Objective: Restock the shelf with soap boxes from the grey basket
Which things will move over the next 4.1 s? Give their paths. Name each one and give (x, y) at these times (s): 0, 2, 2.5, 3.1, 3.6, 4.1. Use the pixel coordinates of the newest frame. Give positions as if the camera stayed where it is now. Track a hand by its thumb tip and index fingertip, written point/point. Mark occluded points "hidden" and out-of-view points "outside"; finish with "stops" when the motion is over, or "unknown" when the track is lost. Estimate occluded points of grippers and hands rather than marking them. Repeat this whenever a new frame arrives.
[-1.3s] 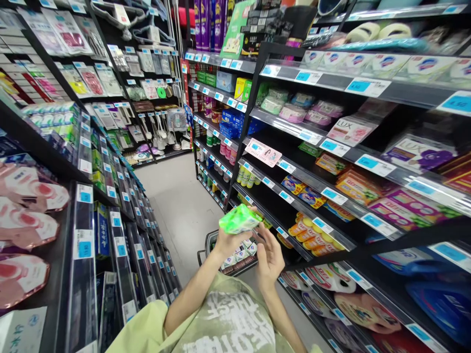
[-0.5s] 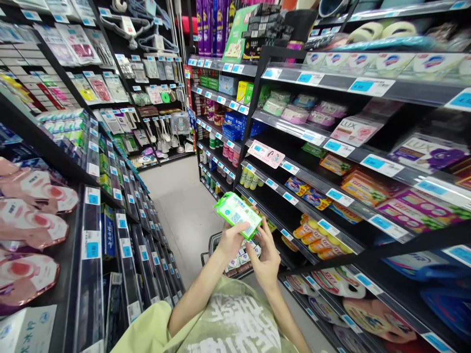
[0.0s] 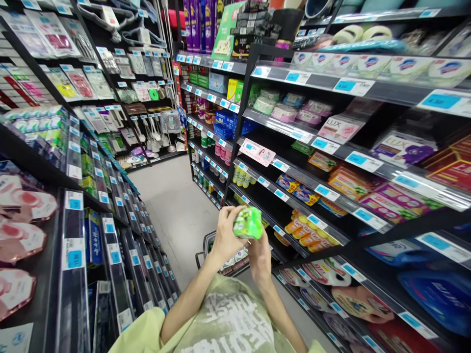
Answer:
green soap bar pack: (248, 223) (269, 237) (266, 238) (267, 238) (257, 233) (249, 229)
right hand: (261, 253)/(256, 222) (281, 243)/(268, 229) (275, 243)/(270, 229) (276, 242)/(274, 229) (264, 251)/(269, 226) (253, 242)/(267, 225)

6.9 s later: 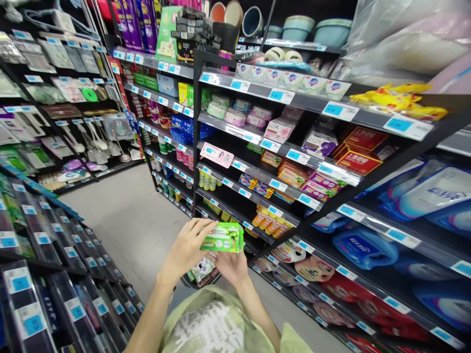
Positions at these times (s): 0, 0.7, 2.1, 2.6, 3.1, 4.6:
green soap bar pack: (222, 237) (215, 248) (244, 152) (246, 152) (249, 152) hidden
left hand: (203, 241)/(218, 225) (194, 248)/(216, 238) (173, 294)/(173, 289) unknown
right hand: (239, 241)/(219, 232) (215, 259)/(210, 241) (242, 153)/(246, 146) unknown

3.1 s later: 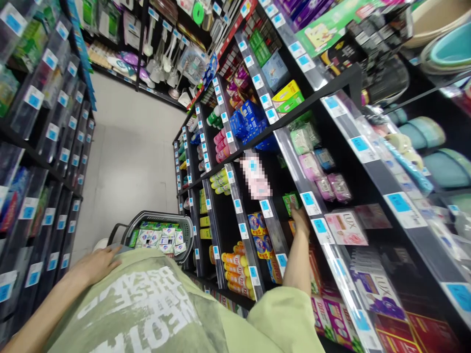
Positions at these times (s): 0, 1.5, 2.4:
right hand: (293, 196)/(295, 196) (157, 264)/(161, 258) (146, 251)/(163, 251)

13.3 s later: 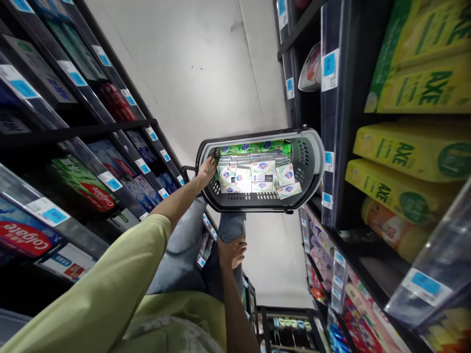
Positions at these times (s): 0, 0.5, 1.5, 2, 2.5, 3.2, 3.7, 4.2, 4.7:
green soap bar pack: (224, 151) (220, 152) (225, 152) (226, 152) (226, 150) (182, 268) outside hidden hidden
left hand: (214, 170)/(220, 165) (216, 173)/(221, 165) (223, 164)/(227, 161) (222, 164)/(226, 161) (217, 165)/(223, 167) (194, 252)/(194, 253) (115, 340)/(118, 337) unknown
right hand: (222, 237)/(244, 235) (225, 234)/(247, 234) (228, 231)/(248, 232) (228, 230)/(248, 231) (226, 232)/(245, 233) (211, 252)/(231, 244) (143, 307)/(175, 273) unknown

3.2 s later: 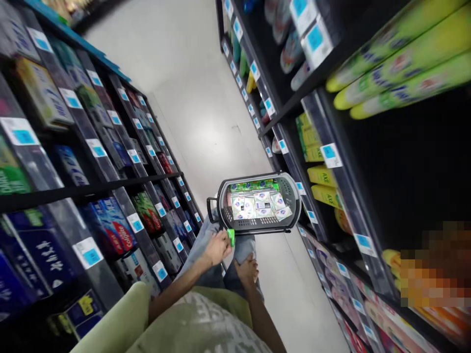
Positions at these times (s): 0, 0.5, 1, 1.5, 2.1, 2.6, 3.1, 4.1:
green soap bar pack: (230, 237) (194, 273) outside hidden hidden outside hidden hidden
left hand: (230, 244)/(229, 247) (203, 268)/(202, 272) outside unknown
right hand: (237, 259)/(251, 253) (204, 274)/(222, 250) unknown

